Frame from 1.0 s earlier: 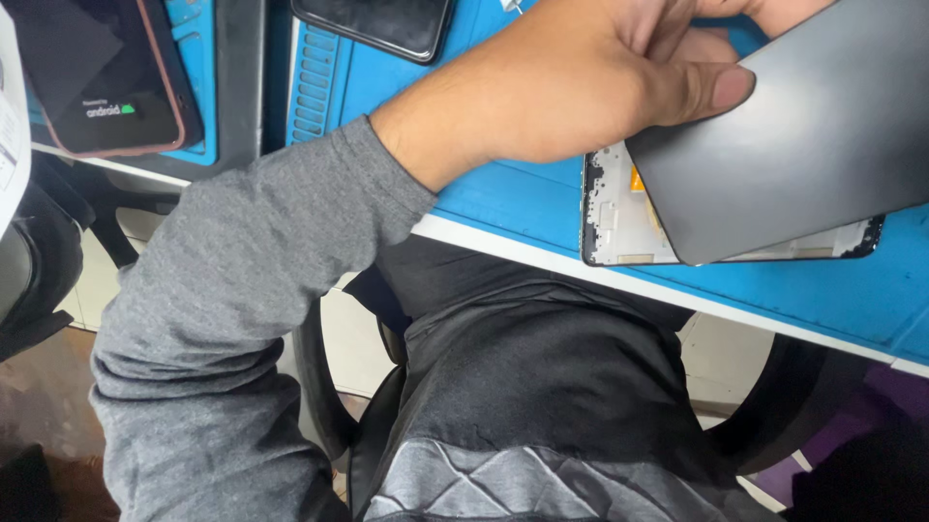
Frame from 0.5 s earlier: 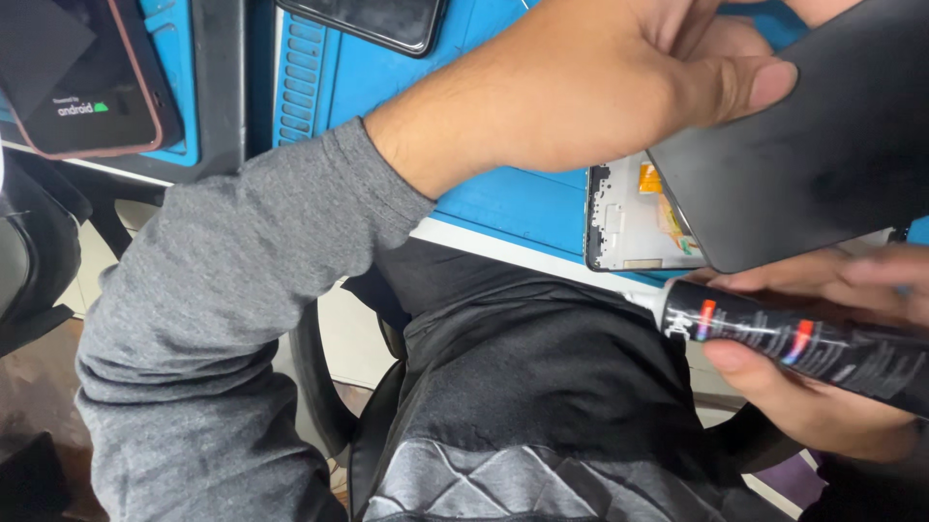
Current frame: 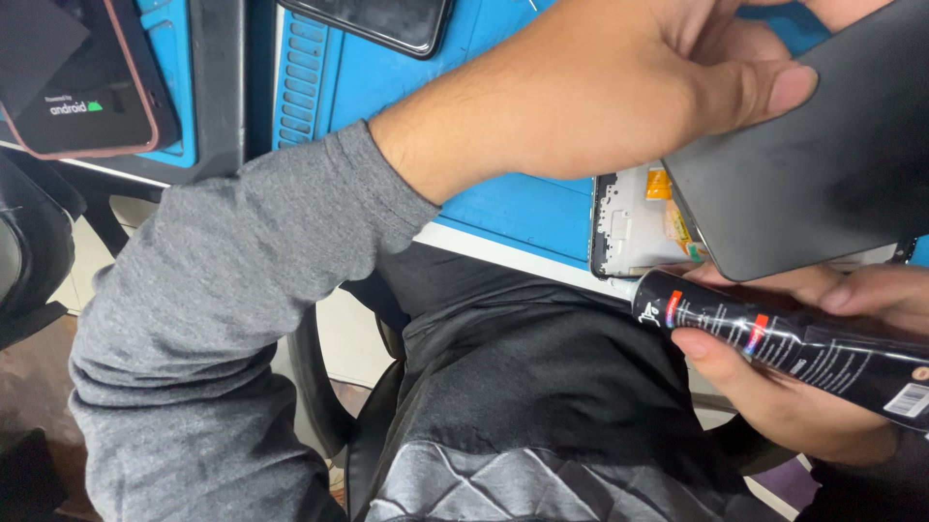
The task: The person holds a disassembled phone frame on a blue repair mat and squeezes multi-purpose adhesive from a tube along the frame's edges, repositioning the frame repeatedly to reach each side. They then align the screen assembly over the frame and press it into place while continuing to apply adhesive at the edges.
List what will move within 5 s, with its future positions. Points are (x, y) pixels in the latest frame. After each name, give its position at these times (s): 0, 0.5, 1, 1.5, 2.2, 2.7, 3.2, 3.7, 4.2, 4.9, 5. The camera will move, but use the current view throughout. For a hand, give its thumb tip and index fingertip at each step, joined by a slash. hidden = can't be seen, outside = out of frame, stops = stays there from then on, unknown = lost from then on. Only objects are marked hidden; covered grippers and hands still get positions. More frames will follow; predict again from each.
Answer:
black phone screen assembly: (820, 152) (815, 158) (815, 160) (813, 161) (813, 164) (811, 169) (810, 170) (821, 173) (820, 174) (828, 171) (831, 170)
black adhesive tube: (784, 342) (785, 350) (788, 344) (792, 343) (796, 337) (790, 343) (802, 344) (819, 344) (808, 351) (825, 344) (827, 344)
left hand: (808, 82)/(811, 65) (798, 89)/(783, 61) (798, 93)/(787, 60) (799, 92)/(794, 57) (780, 100)/(812, 54) (762, 102)/(827, 43) (757, 103)/(826, 48) (735, 115)/(828, 38) (734, 117)/(822, 40) (726, 117)/(828, 48) (731, 119)/(829, 50)
right hand: (681, 340)/(722, 279) (684, 341)/(721, 291) (692, 333)/(721, 305) (712, 342)/(736, 317) (723, 356)/(726, 311) (715, 355)/(717, 312) (729, 359)/(721, 315) (746, 360)/(736, 341) (731, 381)/(717, 338) (746, 380)/(729, 340) (748, 374)/(735, 337)

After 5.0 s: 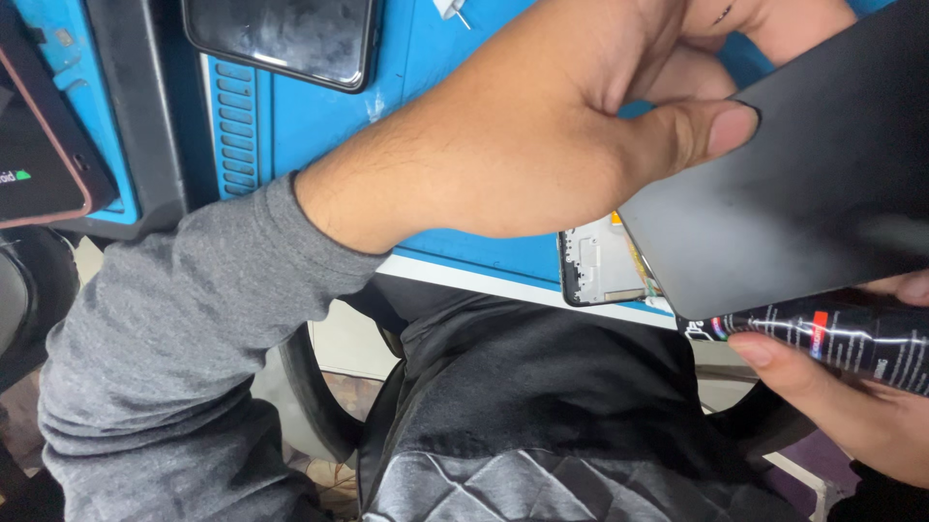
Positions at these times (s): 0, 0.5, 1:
black phone screen assembly: (795, 183) (813, 179) (815, 179)
left hand: (690, 129)/(787, 54) (700, 130)/(786, 23) (697, 130)/(776, 14)

